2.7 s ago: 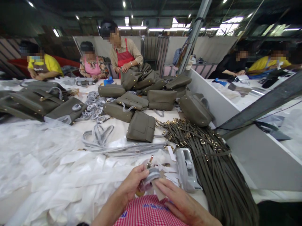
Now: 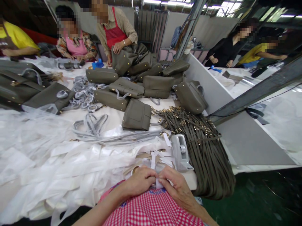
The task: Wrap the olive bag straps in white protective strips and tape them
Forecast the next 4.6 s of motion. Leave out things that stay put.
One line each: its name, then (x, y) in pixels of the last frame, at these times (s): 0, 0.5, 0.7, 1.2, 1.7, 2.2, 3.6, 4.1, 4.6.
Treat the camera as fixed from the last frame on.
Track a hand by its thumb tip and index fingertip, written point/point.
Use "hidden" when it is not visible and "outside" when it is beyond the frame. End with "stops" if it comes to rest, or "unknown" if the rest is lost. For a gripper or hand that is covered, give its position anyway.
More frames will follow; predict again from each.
coiled strap in white protective wrap with gold clasps: (157, 178) (158, 179) (159, 181) (157, 177) (155, 158) (155, 151) (166, 153) (164, 157) (166, 156)
left hand: (155, 181)/(157, 188) (158, 184)/(159, 186) (158, 186)/(160, 187) (160, 177)/(159, 183) (155, 164)/(156, 168) (154, 156)/(157, 155) (164, 154)/(166, 159) (163, 157)/(166, 160) (163, 156)/(166, 157)
right hand: (160, 178)/(161, 185) (161, 177)/(162, 184) (163, 182)/(161, 189) (161, 180)/(159, 182) (190, 152)/(188, 155) (189, 161)/(191, 167) (169, 157)/(168, 166) (166, 164)/(168, 161) (168, 162)/(169, 165)

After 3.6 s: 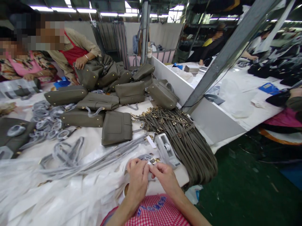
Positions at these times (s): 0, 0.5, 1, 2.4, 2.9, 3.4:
left hand: (147, 165)/(150, 169) (147, 168)/(151, 168) (147, 167)/(151, 165) (64, 129)/(70, 129) (123, 155)/(126, 152) (119, 153)/(120, 158)
right hand: (151, 167)/(153, 176) (152, 173)/(153, 169) (152, 172)/(154, 174) (167, 182)/(162, 180) unknown

